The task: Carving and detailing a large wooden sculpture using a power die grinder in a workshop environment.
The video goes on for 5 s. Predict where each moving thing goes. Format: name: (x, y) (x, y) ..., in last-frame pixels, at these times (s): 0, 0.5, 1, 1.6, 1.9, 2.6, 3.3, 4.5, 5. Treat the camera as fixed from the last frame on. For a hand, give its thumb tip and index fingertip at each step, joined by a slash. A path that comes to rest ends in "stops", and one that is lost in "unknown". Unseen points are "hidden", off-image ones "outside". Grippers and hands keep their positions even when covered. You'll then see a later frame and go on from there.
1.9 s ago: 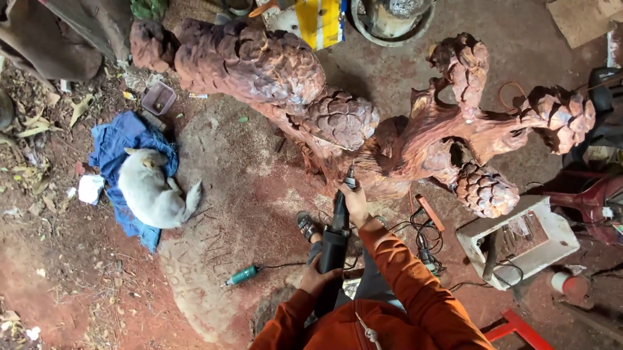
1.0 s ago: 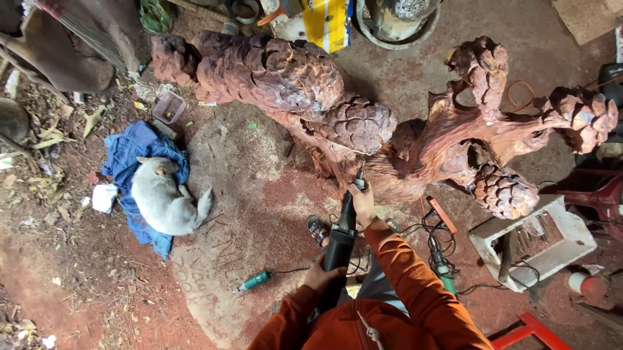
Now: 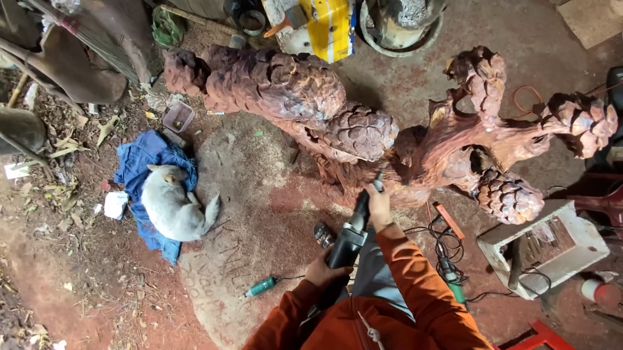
black die grinder: (350, 236) (351, 235) (357, 233) (355, 226) (354, 225) (346, 226) (336, 226) (337, 235) (337, 236)
left hand: (350, 273)/(338, 246) (352, 270)/(337, 245) (360, 262)/(345, 242) (358, 258)/(342, 237) (358, 255)/(344, 237) (350, 261)/(336, 241) (346, 259)/(330, 245) (338, 272)/(323, 250) (339, 273)/(324, 252)
right hand: (364, 184)/(365, 181) (364, 181)/(363, 187) (378, 175)/(379, 183) (372, 170)/(374, 177) (373, 166)/(376, 174) (351, 175)/(355, 187) (344, 174)/(347, 181) (342, 184)/(344, 187) (343, 185)/(344, 192)

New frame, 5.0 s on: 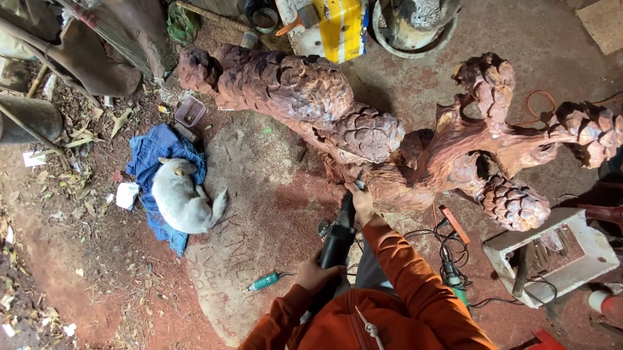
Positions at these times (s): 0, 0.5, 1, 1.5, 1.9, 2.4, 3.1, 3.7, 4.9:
black die grinder: (341, 234) (342, 233) (342, 231) (341, 234) (342, 238) (340, 241) (343, 246) (380, 234) (400, 215)
left hand: (342, 272)/(327, 250) (344, 270)/(326, 242) (343, 268)/(329, 247) (340, 274)/(327, 249) (341, 276)/(326, 249) (340, 278)/(326, 254) (346, 284)/(329, 259) (374, 282)/(358, 243) (390, 265)/(371, 226)
right hand: (348, 183)/(349, 191) (348, 182)/(350, 189) (350, 180)/(352, 187) (350, 186)/(350, 190) (353, 188)/(354, 192) (349, 188)/(350, 195) (350, 195)/(352, 196) (400, 180)/(409, 172) (428, 158)/(425, 155)

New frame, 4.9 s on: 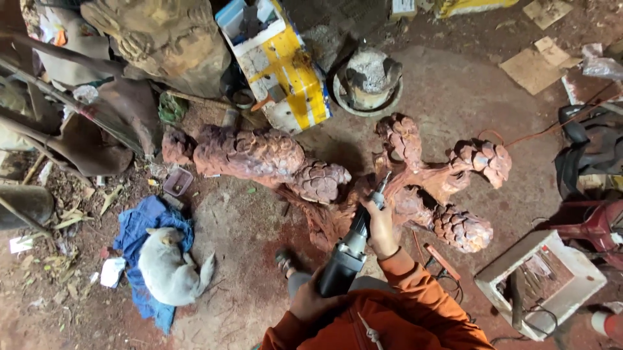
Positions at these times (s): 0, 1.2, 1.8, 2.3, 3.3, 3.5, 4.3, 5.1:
black die grinder: (350, 253) (349, 241) (348, 241) (347, 243) (348, 261) (348, 263) (350, 266) (348, 272)
left hand: (346, 300)/(331, 267) (339, 289)/(326, 253) (339, 289)/(326, 253) (339, 292)/(320, 258) (342, 314)/(325, 278) (343, 314)/(324, 283) (348, 318)/(328, 283) (346, 324)/(326, 289)
right hand: (365, 200)/(364, 198) (372, 192)/(372, 182) (370, 190)/(369, 182) (366, 191)/(367, 183) (356, 214)/(362, 207) (356, 215)/(362, 211) (356, 219)/(361, 205) (351, 224)/(358, 211)

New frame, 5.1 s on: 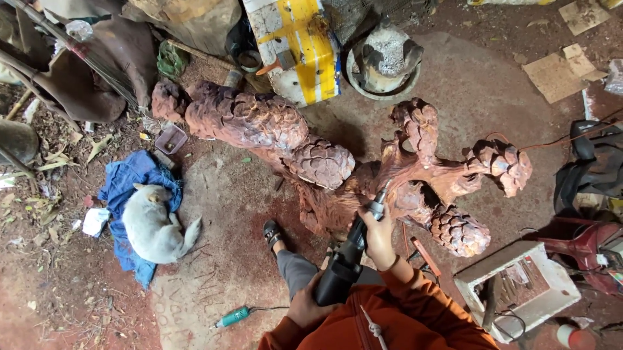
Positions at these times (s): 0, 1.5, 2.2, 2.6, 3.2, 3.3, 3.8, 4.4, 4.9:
black die grinder: (349, 258) (375, 241) (377, 238) (374, 240) (362, 235) (363, 230) (349, 215) (344, 211) (342, 208)
left hand: (338, 307)/(322, 270) (362, 289)/(348, 246) (372, 285)/(353, 245) (373, 287)/(353, 247) (354, 286)/(336, 245) (356, 282)/(341, 245) (346, 259)/(336, 229) (324, 253)/(325, 227) (323, 248)/(322, 231)
right hand: (361, 211)/(370, 199) (398, 192)/(408, 184) (399, 188)/(411, 180) (397, 190)/(407, 184) (380, 184)/(385, 175) (383, 179)/(383, 173) (373, 160)/(379, 164) (375, 166)/(381, 163) (373, 163)/(384, 157)

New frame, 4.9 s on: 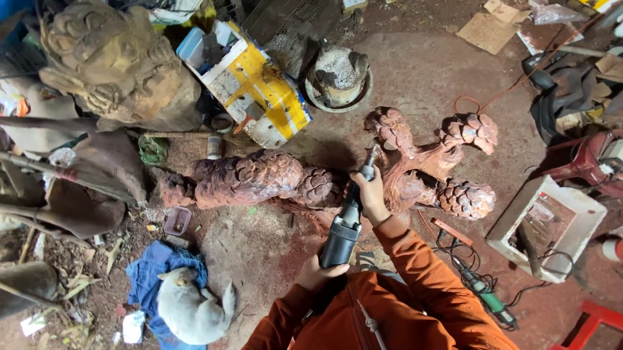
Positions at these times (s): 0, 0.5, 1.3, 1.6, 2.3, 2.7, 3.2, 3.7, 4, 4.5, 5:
black die grinder: (346, 226) (346, 226) (343, 231) (345, 231) (410, 241) (430, 229) (439, 230) (446, 230) (451, 232) (463, 237) (465, 240)
left hand: (345, 270)/(337, 254) (345, 270)/(338, 251) (357, 271)/(337, 251) (358, 273)/(340, 256) (389, 304)/(398, 257) (426, 287)/(428, 257) (442, 294)/(437, 252) (449, 293)/(437, 255) (457, 299)/(443, 255) (479, 305)/(465, 264) (488, 307)/(462, 261)
right hand: (355, 175)/(362, 166) (356, 176)/(365, 165) (349, 173)/(360, 166) (353, 175)/(364, 167) (438, 184)/(438, 178) (456, 163)/(452, 157) (459, 163)/(450, 159) (462, 161)/(452, 165) (461, 166)/(450, 170) stops

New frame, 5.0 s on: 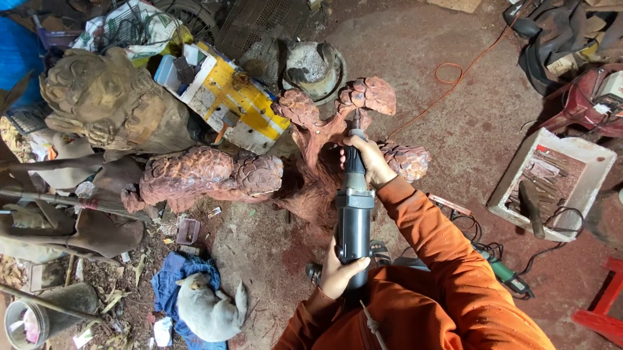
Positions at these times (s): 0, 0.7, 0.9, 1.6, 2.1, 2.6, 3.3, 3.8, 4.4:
black die grinder: (354, 205) (355, 204) (352, 205) (356, 195) (351, 198) (348, 193) (360, 195) stops
left hand: (368, 263)/(353, 225) (370, 263)/(347, 220) (360, 263)/(336, 217) (371, 253)/(333, 207) (358, 261)/(328, 216) (350, 257)/(327, 209) (373, 256)/(337, 209) (361, 262)/(329, 216) (363, 259)/(338, 214)
right hand: (349, 141)/(345, 143) (351, 139)/(343, 141) (354, 140)/(348, 140) (356, 127)/(343, 133) (358, 136)/(342, 133) (366, 133)/(349, 129) (367, 132)/(350, 132) (364, 139)/(346, 137) (372, 135)/(353, 130)

